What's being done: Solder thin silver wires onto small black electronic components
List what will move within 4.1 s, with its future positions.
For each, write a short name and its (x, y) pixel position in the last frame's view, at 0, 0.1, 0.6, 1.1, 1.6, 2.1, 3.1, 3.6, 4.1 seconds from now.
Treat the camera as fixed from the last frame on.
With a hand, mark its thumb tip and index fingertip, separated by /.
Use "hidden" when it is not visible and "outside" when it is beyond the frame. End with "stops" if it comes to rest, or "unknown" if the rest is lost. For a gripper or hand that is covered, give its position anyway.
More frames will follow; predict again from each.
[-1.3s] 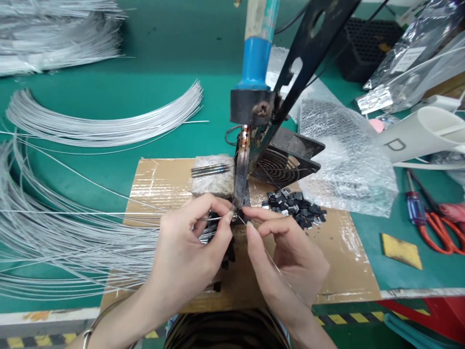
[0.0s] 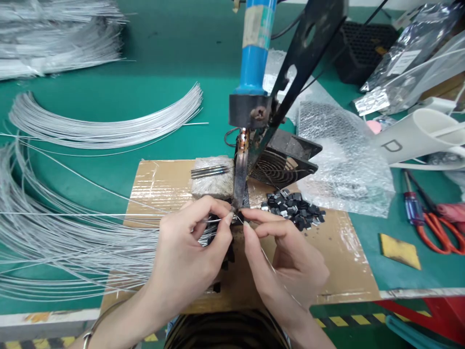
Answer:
thin solder wire: (272, 266) (272, 265) (271, 269) (270, 270) (272, 270) (359, 233) (348, 235) (343, 235) (350, 250)
pair of thin silver wires: (120, 215) (120, 215) (120, 216) (117, 216) (116, 217) (93, 235) hidden hidden hidden
pair of thin silver wires: hidden hidden hidden hidden hidden hidden (112, 132) (119, 139) (95, 139)
left hand: (225, 215)/(232, 224) (225, 217)/(232, 225) (224, 218)/(229, 227) (225, 219)/(231, 226) (222, 220)/(229, 229) (191, 233)/(200, 229) (142, 124)/(142, 126) (165, 133)/(158, 123) (144, 128)/(143, 132)
right hand: (247, 233)/(249, 238) (247, 233)/(249, 238) (247, 234)/(247, 236) (246, 234)/(245, 236) (249, 235)/(250, 240) (396, 236)/(352, 215) unknown

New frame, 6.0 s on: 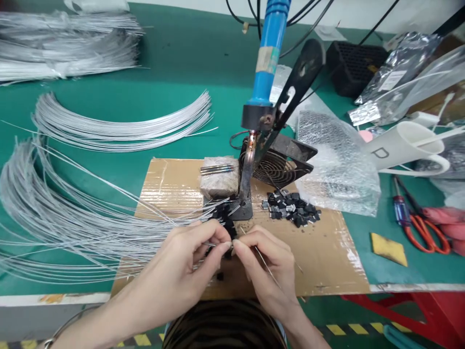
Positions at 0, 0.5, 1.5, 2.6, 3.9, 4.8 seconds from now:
thin solder wire: (270, 270) (285, 255) (283, 256) (283, 256) (282, 254) (285, 253)
pair of thin silver wires: (131, 196) (139, 203) (139, 204) (140, 207) (144, 204) (144, 204)
left hand: (227, 245)/(227, 257) (230, 232)/(221, 242) (227, 235)/(224, 248) (229, 231)/(229, 242) (225, 234)/(228, 241) (227, 235)/(230, 240)
right hand: (236, 245)/(235, 261) (265, 227)/(245, 232) (242, 236)/(236, 241) (249, 230)/(236, 233) (243, 233)/(238, 237) (247, 233)/(241, 237)

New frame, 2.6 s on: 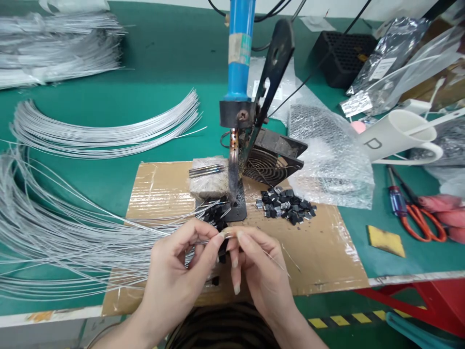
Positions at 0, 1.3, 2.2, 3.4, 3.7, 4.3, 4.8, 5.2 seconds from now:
thin solder wire: (275, 260) (274, 257) (277, 256) (305, 253) (300, 245) (280, 254) (281, 257) (274, 247)
pair of thin silver wires: (120, 218) (124, 215) (124, 215) (128, 220) (129, 223) (134, 221) (136, 219) (135, 215)
small black component: hidden hidden hidden (270, 218) (263, 227) (238, 237) (239, 236) (238, 227)
left hand: (220, 236)/(220, 247) (216, 239)/(219, 247) (218, 240)/(221, 245) (221, 233)/(223, 240) (220, 234)/(220, 241) (226, 242)/(229, 251) (228, 241)/(232, 250) (225, 229)/(227, 237)
right hand: (239, 234)/(226, 237) (234, 237)/(228, 242) (238, 238)/(232, 241) (271, 220)/(275, 219) (265, 226)/(266, 225) (240, 234)/(237, 236) (242, 233)/(236, 235) (273, 231)/(262, 224)

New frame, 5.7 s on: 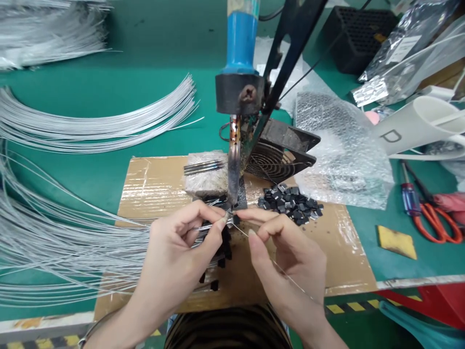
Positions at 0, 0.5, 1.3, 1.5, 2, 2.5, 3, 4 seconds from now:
thin solder wire: (275, 263) (273, 253) (276, 254) (275, 254) (274, 257) (274, 260) stops
pair of thin silver wires: (116, 217) (116, 210) (116, 208) (114, 208) (112, 208) (111, 206) (107, 206) (104, 207)
small black component: (236, 220) (234, 210) (235, 208) (234, 209) stops
left hand: (226, 223)/(227, 230) (224, 214)/(225, 221) (222, 212)/(224, 218) (221, 211)/(225, 217) (223, 213)/(227, 217) (222, 212)/(226, 218) stops
right hand: (250, 235)/(257, 251) (248, 228)/(255, 243) (250, 225)/(256, 241) (250, 226)/(257, 242) (249, 227)/(255, 243) (246, 228)/(251, 242) (246, 229)/(250, 241) (245, 231)/(249, 240)

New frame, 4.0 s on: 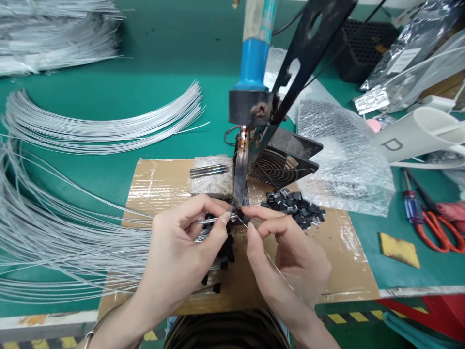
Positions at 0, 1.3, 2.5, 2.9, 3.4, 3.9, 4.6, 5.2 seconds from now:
thin solder wire: (275, 266) (271, 271) (271, 272) (272, 272) (349, 239) (347, 241) (336, 234) (344, 237)
pair of thin silver wires: (118, 207) (119, 206) (117, 207) (117, 208) (117, 233) hidden hidden hidden
pair of thin silver wires: hidden hidden hidden hidden hidden hidden (98, 135) (35, 155)
left hand: (229, 218)/(231, 224) (228, 219)/(232, 225) (228, 219)/(232, 227) (228, 219)/(232, 226) (192, 241)/(201, 230) (161, 150)/(160, 149) (145, 119)/(143, 120) (123, 136)/(122, 146)
right hand: (249, 234)/(253, 243) (248, 233)/(248, 239) (248, 230)/(247, 236) (247, 232)/(246, 238) (374, 235)/(334, 218) (381, 238)/(329, 218) (353, 226)/(319, 218) (375, 233)/(323, 221)

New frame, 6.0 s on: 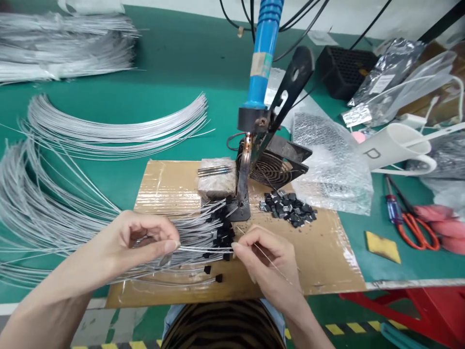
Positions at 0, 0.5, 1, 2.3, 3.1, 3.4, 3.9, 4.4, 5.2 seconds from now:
thin solder wire: (272, 263) (267, 265) (273, 258) (275, 256) stops
pair of thin silver wires: (124, 213) (135, 208) (139, 213) (139, 213) stops
left hand: (179, 244)/(173, 259) (233, 243)/(232, 256) (227, 234)/(225, 245) (226, 238)/(223, 250) (226, 236)/(223, 252) (226, 235)/(226, 249) (224, 235)/(226, 250) (225, 232)/(227, 243) (225, 233)/(228, 242)
right hand: (233, 244)/(241, 263) (238, 243)/(239, 256) (242, 233)/(231, 231) (240, 238)/(235, 242) (241, 237)/(236, 247) (241, 234)/(236, 246) (243, 234)/(236, 242) (245, 231)/(235, 235) (240, 234)/(233, 238)

